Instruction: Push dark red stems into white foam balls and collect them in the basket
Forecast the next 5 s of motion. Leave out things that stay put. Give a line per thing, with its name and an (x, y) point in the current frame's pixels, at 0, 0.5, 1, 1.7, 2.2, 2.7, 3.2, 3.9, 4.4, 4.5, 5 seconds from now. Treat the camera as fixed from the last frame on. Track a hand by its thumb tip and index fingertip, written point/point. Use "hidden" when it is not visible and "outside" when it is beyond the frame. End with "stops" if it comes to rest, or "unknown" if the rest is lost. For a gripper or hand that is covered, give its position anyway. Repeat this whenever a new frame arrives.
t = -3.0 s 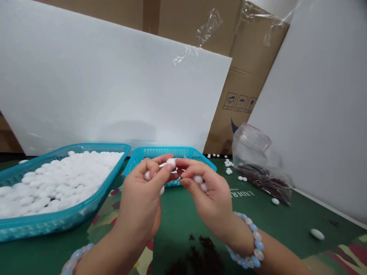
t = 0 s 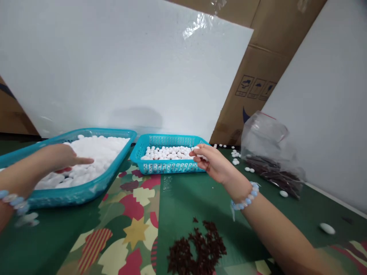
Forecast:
white foam ball: hidden hidden (103, 141) (150, 170) (162, 171) (157, 167) (166, 173) (174, 180) (175, 189) stops
white foam ball: hidden hidden (89, 132) (125, 153) (151, 168) (141, 165) (147, 172) (149, 176) (149, 179) stops
handful of white foam balls: (198, 152) (194, 163) (192, 167) (188, 227) (185, 228) (190, 195) (198, 171) (201, 180) (201, 185) stops
dark red stem: hidden hidden hidden hidden hidden (184, 216) hidden hidden (184, 195) stops
right hand: (192, 150)/(197, 150) (185, 158)/(186, 156) (183, 155)/(186, 158) (188, 256)/(178, 249) (181, 244)/(179, 245) (178, 214)/(184, 217) (186, 181)/(188, 180) (182, 191)/(187, 195) (183, 196)/(190, 199) (184, 196)/(190, 198) (183, 195)/(188, 195)

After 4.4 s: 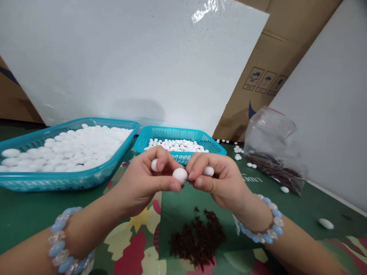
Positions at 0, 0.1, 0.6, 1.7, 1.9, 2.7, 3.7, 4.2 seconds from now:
white foam ball: (180, 176) (181, 177) (180, 177) (183, 184) (182, 189) (188, 187) (190, 167) (171, 143)
white foam ball: (155, 165) (155, 166) (154, 167) (153, 179) (153, 182) (152, 174) (158, 180) (145, 144)
handful of white foam balls: (208, 171) (209, 172) (210, 171) (214, 182) (209, 183) (210, 187) (199, 187) (211, 162)
dark red stem: (190, 181) (191, 182) (189, 180) (191, 192) (190, 196) hidden hidden hidden
left hand: (186, 183)/(160, 172) (186, 184)/(160, 173) (186, 187)/(158, 178) (190, 194)/(151, 195) (192, 195)/(152, 194) (190, 211)/(152, 190) (179, 176)/(157, 191) (173, 142)/(158, 151)
right hand: (190, 181)/(196, 185) (191, 181)/(196, 184) (191, 179)/(194, 182) (195, 183)/(198, 197) (194, 183)/(198, 197) (196, 188)/(181, 186) (185, 152)/(189, 176) (199, 141)/(199, 144)

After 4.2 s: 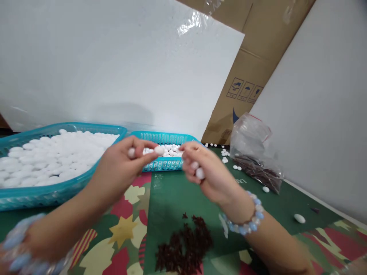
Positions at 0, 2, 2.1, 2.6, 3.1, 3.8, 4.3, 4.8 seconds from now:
white foam ball: hidden (80, 132) (103, 132) (161, 165) (155, 162) (170, 159) hidden hidden
white foam ball: (132, 153) (59, 128) (82, 128) (144, 158) (137, 159) (148, 153) (120, 132) (98, 116)
handful of white foam balls: (198, 170) hidden hidden hidden (190, 222) (216, 186) outside (263, 135)
left hand: (162, 149)/(146, 159) (95, 136)/(77, 137) (112, 137)/(93, 134) (164, 170)/(148, 163) (159, 167)/(137, 164) (181, 156)/(161, 157) (204, 133)/(201, 132) (122, 124)/(110, 125)
right hand: (186, 149)/(187, 152) (183, 233)/(193, 218) (185, 235)/(194, 221) (188, 235)/(191, 225) (188, 244)/(191, 236) (205, 204)/(218, 205) (338, 148)/(348, 165) (244, 140)/(248, 140)

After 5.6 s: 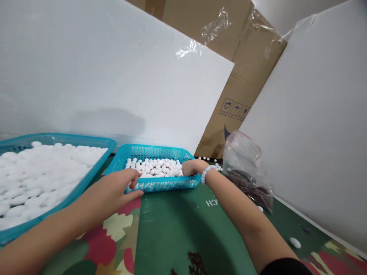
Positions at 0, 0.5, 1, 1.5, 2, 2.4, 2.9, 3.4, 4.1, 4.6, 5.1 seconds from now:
white foam ball: hidden hidden (181, 159) (151, 181) (148, 184) (147, 181) (148, 184) (151, 187) (150, 189) stops
white foam ball: hidden hidden (124, 183) (123, 181) (124, 179) (124, 178) (126, 181) (127, 184) (126, 186) stops
handful of white foam balls: hidden hidden (190, 154) (170, 177) (179, 188) (178, 189) (182, 188) (183, 187) (185, 191) (187, 199) (187, 196)
dark red stem: hidden hidden hidden hidden hidden hidden hidden hidden (173, 180) (169, 191) (164, 202)
right hand: (182, 178)/(184, 177) (181, 180)/(183, 178) (180, 159)/(180, 164) (152, 183)/(151, 182) (172, 180)/(164, 169) (166, 184)/(157, 175) (170, 185)/(170, 179) (168, 198)/(174, 193) (170, 189)/(176, 179) (169, 192)/(179, 191) (165, 205)/(165, 206)

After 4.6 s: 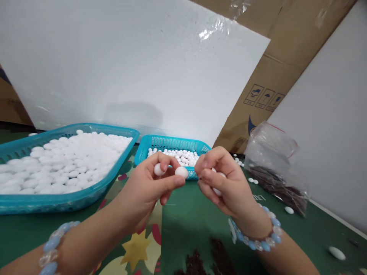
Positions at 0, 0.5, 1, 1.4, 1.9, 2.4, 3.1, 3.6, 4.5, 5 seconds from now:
white foam ball: (181, 173) (182, 171) (184, 176) (186, 184) (187, 187) (186, 189) (187, 194) (189, 206) (187, 228) (197, 243)
white foam ball: (159, 170) (159, 167) (158, 171) (159, 174) (159, 177) (155, 180) (150, 190) (144, 210) hidden hidden
handful of white foam balls: (217, 182) (219, 179) (224, 182) (224, 185) (224, 187) (225, 188) (222, 190) (222, 195) (221, 198) (231, 189)
dark red stem: (198, 173) (194, 183) (200, 186) hidden hidden hidden hidden (202, 208) (203, 214) (213, 240)
left hand: (185, 175)/(164, 176) (185, 171)/(168, 171) (188, 176)/(164, 178) (190, 181)/(165, 180) (192, 186)/(163, 186) (190, 188)/(159, 190) (191, 201)/(152, 211) (191, 218)/(152, 242) (164, 218)/(176, 243) (175, 228)/(204, 235)
right hand: (198, 174)/(209, 174) (194, 186)/(197, 186) (203, 188)/(206, 196) (201, 188)/(206, 194) (207, 194)/(205, 193) (199, 194)/(205, 195) (200, 194)/(203, 196) (199, 203)/(214, 216) (191, 211)/(210, 212) (199, 237)/(212, 189)

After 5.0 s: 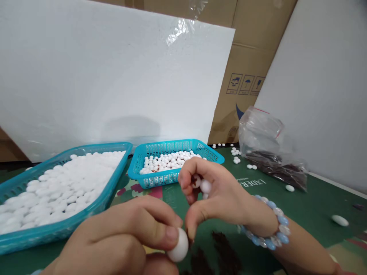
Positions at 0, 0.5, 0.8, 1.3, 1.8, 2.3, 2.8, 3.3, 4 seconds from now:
white foam ball: (178, 244) (173, 218) (170, 203) hidden hidden hidden hidden hidden hidden
white foam ball: hidden hidden hidden hidden hidden (83, 162) (143, 164) (149, 169) (167, 184)
white foam ball: hidden hidden hidden hidden hidden (55, 161) (121, 164) (127, 170) (144, 180)
handful of white foam balls: (203, 186) (207, 186) (192, 195) (202, 165) (196, 205) (190, 249) (183, 252) (208, 215) (205, 211)
right hand: (174, 239)/(186, 191) (170, 208)/(174, 207) (156, 232)/(161, 199) (189, 157)/(193, 154) outside/(193, 274) (183, 272)/(171, 264) (176, 264)/(176, 269) (198, 240)/(203, 236) (198, 246)/(198, 237)

